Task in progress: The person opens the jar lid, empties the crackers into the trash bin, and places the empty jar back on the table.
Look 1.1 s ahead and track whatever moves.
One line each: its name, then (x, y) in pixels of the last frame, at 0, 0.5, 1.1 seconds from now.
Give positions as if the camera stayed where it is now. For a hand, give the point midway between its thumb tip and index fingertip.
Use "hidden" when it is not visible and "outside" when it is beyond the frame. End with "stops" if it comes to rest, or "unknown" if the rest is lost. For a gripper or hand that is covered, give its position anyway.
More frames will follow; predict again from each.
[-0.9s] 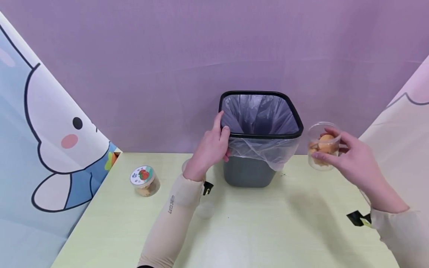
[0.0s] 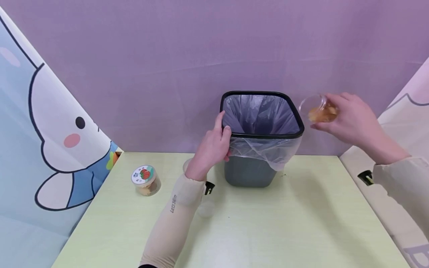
clear plastic cracker jar: (318, 111) (306, 108) (300, 104)
right hand: (315, 114) (307, 109) (303, 103)

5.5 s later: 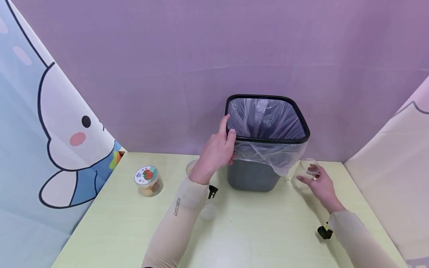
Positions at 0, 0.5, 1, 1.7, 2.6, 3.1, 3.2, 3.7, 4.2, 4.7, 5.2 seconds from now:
clear plastic cracker jar: hidden hidden (199, 180) (199, 180) (200, 179) (199, 179) (199, 180) (203, 187) (222, 205) (238, 216) (244, 216)
translucent round jar lid: hidden hidden hidden (200, 169) (198, 170) (198, 171) (197, 172) (200, 178) (220, 197) (238, 208) (244, 210)
left hand: (231, 122) (231, 121) (231, 123) (212, 145) (200, 169) (200, 173) (200, 173) (204, 180) (224, 199) (241, 213) (247, 217)
right hand: (303, 171) (303, 172) (306, 170) (312, 186) (301, 199) (287, 204) (285, 206) (276, 213) (262, 215) (245, 219) (242, 216)

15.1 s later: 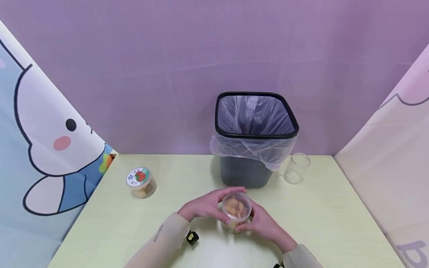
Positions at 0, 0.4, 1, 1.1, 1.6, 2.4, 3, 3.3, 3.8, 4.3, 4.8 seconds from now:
translucent round jar lid: (237, 206) (237, 207) (237, 207) (237, 207) (237, 206) (236, 206) (237, 206) (237, 205) (237, 205) (235, 202) (220, 190)
left hand: (237, 206) (236, 207) (235, 205) (235, 206) (235, 206) (233, 203) (234, 204) (235, 204) (235, 204) (233, 201) (218, 189)

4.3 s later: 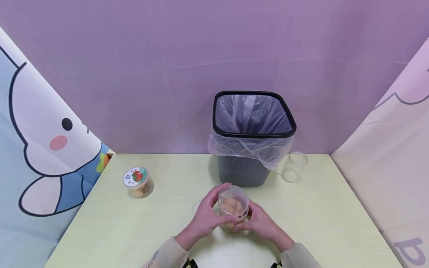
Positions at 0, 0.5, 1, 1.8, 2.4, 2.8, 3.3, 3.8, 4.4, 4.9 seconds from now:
translucent round jar lid: (233, 202) (217, 190) (198, 182) (191, 188) (193, 190) (193, 191) (193, 191) (193, 191) (193, 191) hidden
left hand: (231, 200) (216, 188) (196, 180) (191, 186) (190, 188) (191, 183) (196, 166) (206, 144) (217, 125) (218, 118)

